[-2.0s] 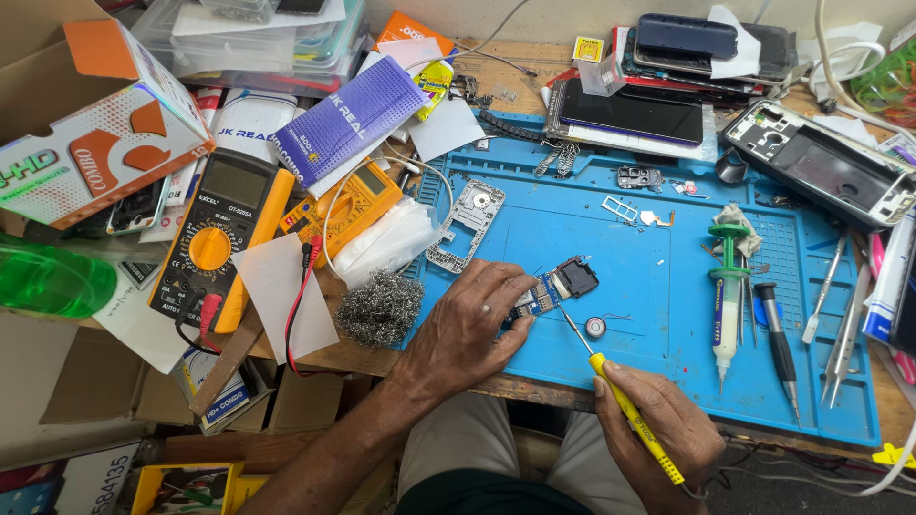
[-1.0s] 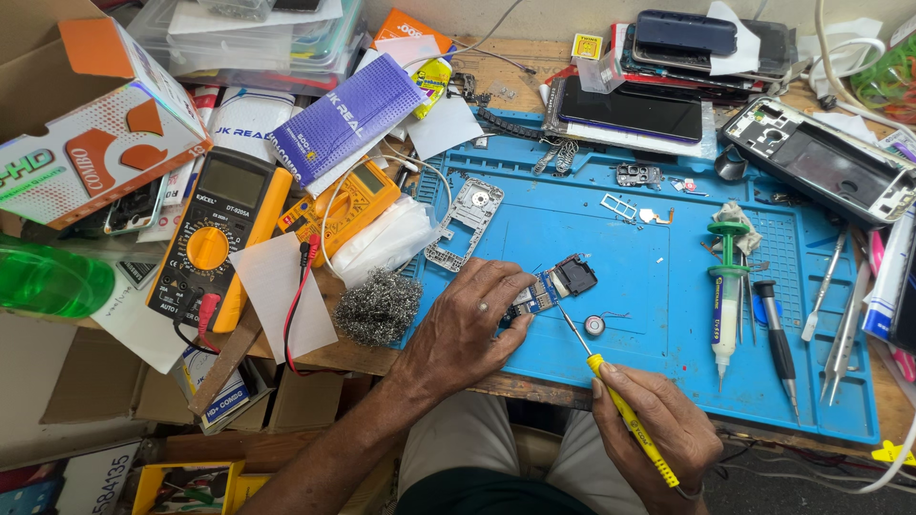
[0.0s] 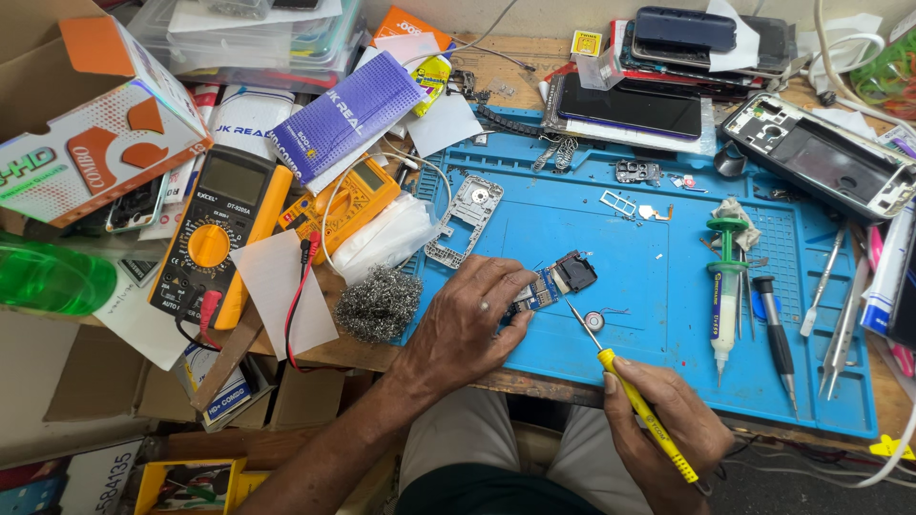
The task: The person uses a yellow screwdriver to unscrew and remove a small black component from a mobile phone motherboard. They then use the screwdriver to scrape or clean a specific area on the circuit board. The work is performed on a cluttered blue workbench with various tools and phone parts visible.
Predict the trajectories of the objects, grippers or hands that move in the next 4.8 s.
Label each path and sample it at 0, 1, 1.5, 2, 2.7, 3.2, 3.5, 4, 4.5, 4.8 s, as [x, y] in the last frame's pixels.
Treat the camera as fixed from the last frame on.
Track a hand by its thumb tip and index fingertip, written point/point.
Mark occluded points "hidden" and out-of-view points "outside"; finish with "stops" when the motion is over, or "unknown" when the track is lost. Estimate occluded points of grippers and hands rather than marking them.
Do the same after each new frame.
yellow-handled soldering iron (screwdriver-like tool): [635, 398] [694, 404] [689, 372] [665, 374] [666, 376] [662, 378] stops
phone motherboard with black end piece: [547, 286] [539, 296] [537, 308] stops
left hand: [527, 316]/[531, 274] [530, 312]/[529, 265] [529, 368]/[537, 306] [528, 363]/[539, 313] stops
right hand: [610, 374]/[623, 357] [666, 381]/[668, 360] [652, 358]/[655, 333] [633, 354]/[638, 335] [633, 359]/[638, 339] stops

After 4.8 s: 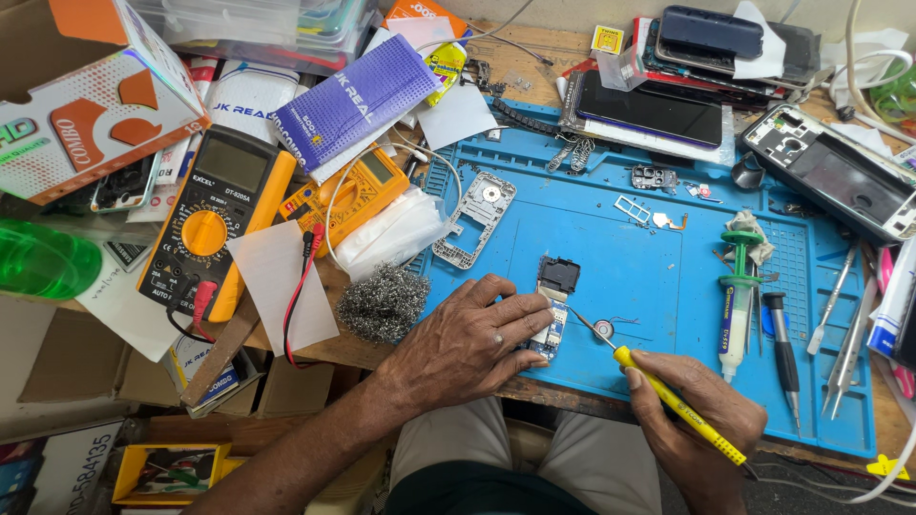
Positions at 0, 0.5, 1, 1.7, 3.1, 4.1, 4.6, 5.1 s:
yellow-handled soldering iron (screwdriver-like tool): [664, 393] [663, 394] [670, 394] [886, 464] [745, 375] [721, 356] [769, 397] [791, 434]
phone motherboard with black end piece: [550, 308] [549, 309] [560, 310] [659, 344] outside stops
coiled solder wire: [572, 153] [572, 153] [572, 153] [572, 153] [588, 148] [543, 188] [545, 177] [542, 190]
left hand: [541, 367]/[549, 315] [540, 368]/[549, 316] [547, 367]/[554, 317] [532, 358]/[545, 308] [565, 195]/[549, 195] [550, 100]/[559, 69] [614, 146]/[621, 149] [581, 274]/[590, 270]
right hand: [634, 369]/[640, 349] [633, 368]/[638, 348] [639, 371]/[646, 351] outside [749, 382]/[750, 363] [721, 355]/[715, 341] [769, 394]/[775, 374] [756, 400]/[785, 378]

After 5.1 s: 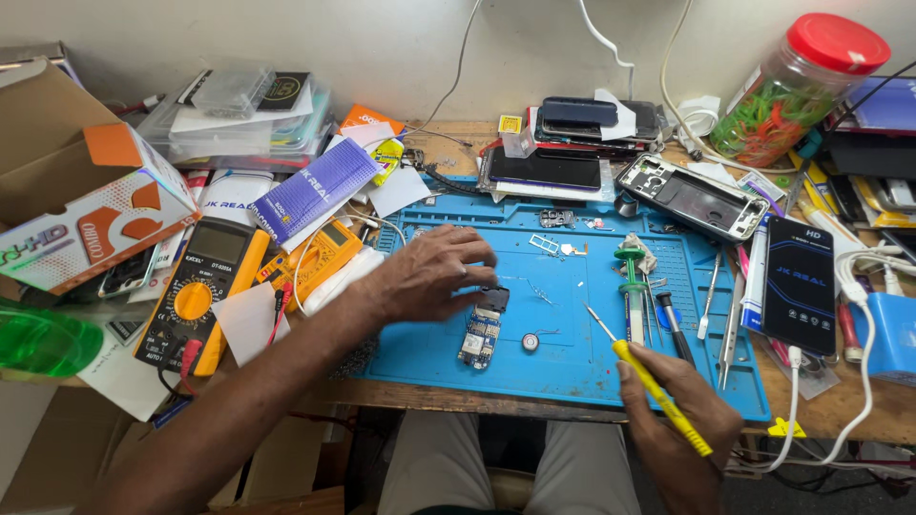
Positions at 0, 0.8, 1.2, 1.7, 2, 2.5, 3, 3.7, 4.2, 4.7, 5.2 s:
yellow-handled soldering iron (screwdriver-like tool): [651, 386] [608, 381] [606, 382] [627, 387] [601, 392] [566, 390] [557, 391] stops
phone motherboard with black end piece: [484, 328] [484, 328] [484, 328] [484, 328] [484, 328] [411, 298] [412, 287] [419, 287] stops
left hand: [483, 292]/[491, 288] [519, 313]/[543, 300] [518, 313]/[542, 301] [508, 291]/[533, 276] [502, 241]/[504, 212] [472, 352]/[460, 310] [469, 351]/[461, 314] stops
right hand: [624, 365]/[637, 343] [586, 364]/[595, 344] [584, 366]/[593, 346] [603, 366]/[610, 349] [575, 376]/[578, 358] [542, 375]/[545, 356] [534, 376]/[537, 356] stops

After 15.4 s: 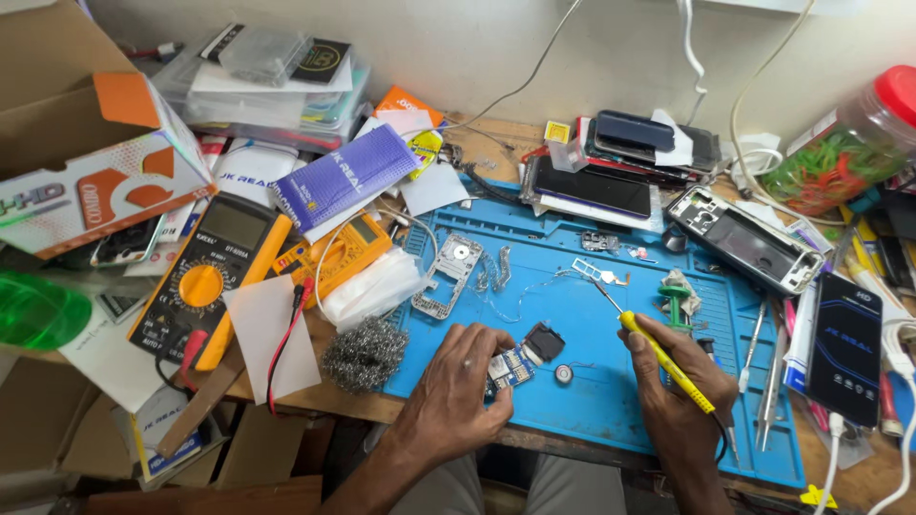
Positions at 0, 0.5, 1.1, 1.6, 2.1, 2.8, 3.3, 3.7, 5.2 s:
yellow-handled soldering iron (screwdriver-like tool): [658, 353] [692, 362] [681, 396] [646, 404] [641, 403] [621, 450] [604, 461] stops
coiled solder wire: [494, 270] [499, 263] [505, 255] [489, 269] stops
left hand: [502, 386]/[505, 343] [539, 302]/[546, 274] [557, 316]/[567, 301] [529, 349]/[531, 316] [496, 378]/[488, 347] [493, 393]/[489, 346] stops
right hand: [634, 333]/[640, 311] [669, 342]/[675, 322] [655, 371]/[664, 347] [623, 384]/[632, 362] [617, 383]/[628, 361] [603, 426]/[603, 407] [583, 434]/[584, 417] stops

